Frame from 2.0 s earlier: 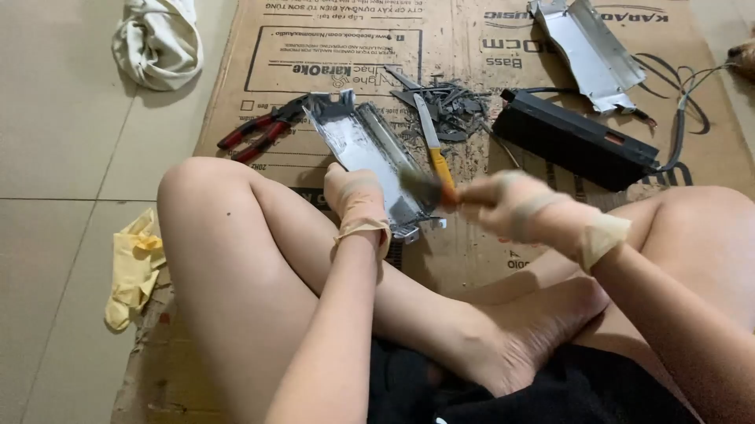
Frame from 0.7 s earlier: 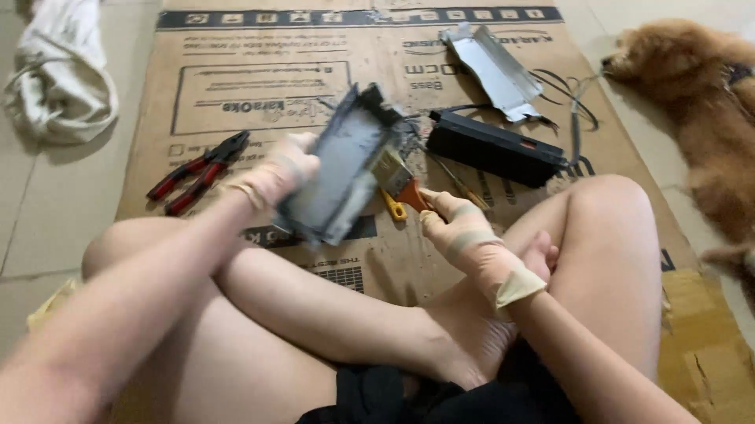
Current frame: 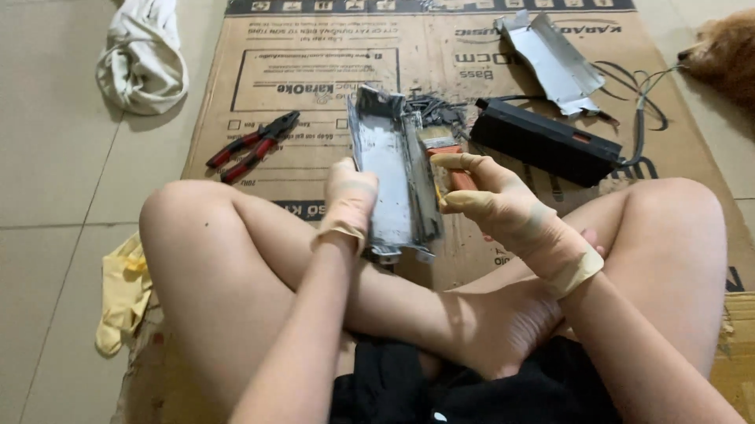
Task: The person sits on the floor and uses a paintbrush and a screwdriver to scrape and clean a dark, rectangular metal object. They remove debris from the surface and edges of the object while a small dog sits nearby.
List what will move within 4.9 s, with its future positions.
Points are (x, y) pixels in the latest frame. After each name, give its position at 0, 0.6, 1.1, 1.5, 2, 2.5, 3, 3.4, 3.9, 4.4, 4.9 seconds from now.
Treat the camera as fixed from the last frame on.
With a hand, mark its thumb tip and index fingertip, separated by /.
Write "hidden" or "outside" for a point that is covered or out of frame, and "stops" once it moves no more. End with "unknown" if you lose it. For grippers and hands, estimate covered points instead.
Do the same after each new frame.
orange-handled paintbrush: (453, 171) (432, 188) (425, 191) (423, 188) (423, 188) (423, 188) (423, 188) (469, 150) (412, 180) (413, 185) (432, 159)
left hand: (370, 184)/(371, 171) (370, 194)/(376, 182) (363, 160)/(370, 145) (360, 156)/(370, 150) (360, 156)/(370, 148) (361, 156)/(372, 146) (362, 158)/(371, 151) (359, 156)/(368, 151) (361, 158)/(367, 154) (360, 159)/(368, 152) (363, 156)/(371, 147)
right hand: (446, 200)/(443, 157) (432, 178)/(428, 180) (433, 194)/(427, 187) (437, 197)/(429, 190) (437, 198)/(431, 191) (437, 198)/(433, 189) (436, 197)/(432, 190) (477, 161)/(476, 145) (415, 199)/(412, 187) (418, 203)/(417, 192) (438, 173)/(435, 161)

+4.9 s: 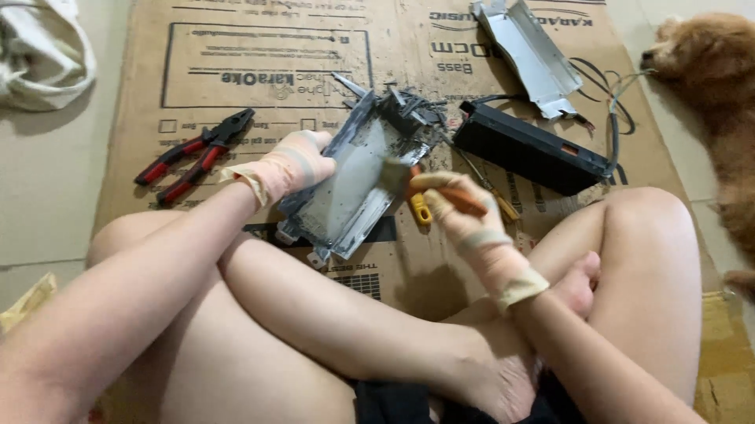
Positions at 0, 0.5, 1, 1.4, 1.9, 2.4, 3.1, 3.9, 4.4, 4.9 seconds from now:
open silver metal casing: (354, 177) (347, 167) (291, 166) (306, 168) (316, 177) (353, 191) (370, 183) (384, 186) stops
orange-handled paintbrush: (425, 186) (457, 161) (454, 178) (444, 194) stops
yellow-handled screwdriver: (490, 188) (490, 188) (490, 188) (490, 188) (486, 193) (480, 268) (453, 284) (474, 280) (446, 282) (441, 287)
left hand: (328, 164)/(336, 151) (321, 150)/(327, 136) (260, 176)/(248, 166) (272, 174)/(260, 167) (287, 178)/(276, 171) (330, 191)/(317, 184) (377, 175)/(331, 174) (369, 180)/(331, 180) (364, 176)/(333, 186) (357, 180)/(334, 199)
right hand: (425, 195)/(421, 180) (459, 157)/(459, 135) (474, 205)/(467, 196) (477, 187)/(480, 180) (480, 199)/(494, 188) (455, 258)/(452, 247) (436, 283)/(445, 269) (462, 272)/(452, 257) (443, 282)/(455, 276) (446, 286)/(456, 284)

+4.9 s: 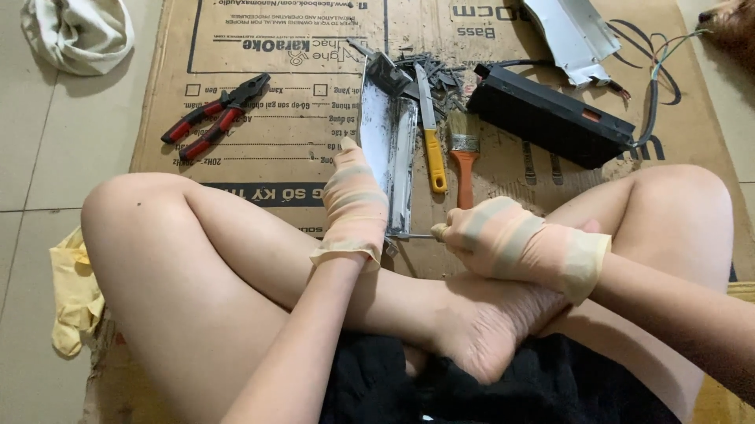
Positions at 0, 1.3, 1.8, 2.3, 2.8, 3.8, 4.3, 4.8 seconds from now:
yellow-handled screwdriver: (438, 236) (434, 230) (425, 230) (422, 233) (424, 234) (439, 228) (438, 231) (433, 232)
left hand: (364, 136)/(349, 159) (353, 144)/(352, 172) (355, 154)/(345, 143) (357, 152)/(357, 168) (349, 147)/(355, 168) stops
right hand: (456, 245)/(467, 244) (454, 236)/(456, 228) (446, 241)/(447, 233) (439, 233)/(446, 239) (433, 245)/(441, 242) (453, 237)/(466, 235) (456, 243)/(466, 238) (447, 241)/(458, 237)

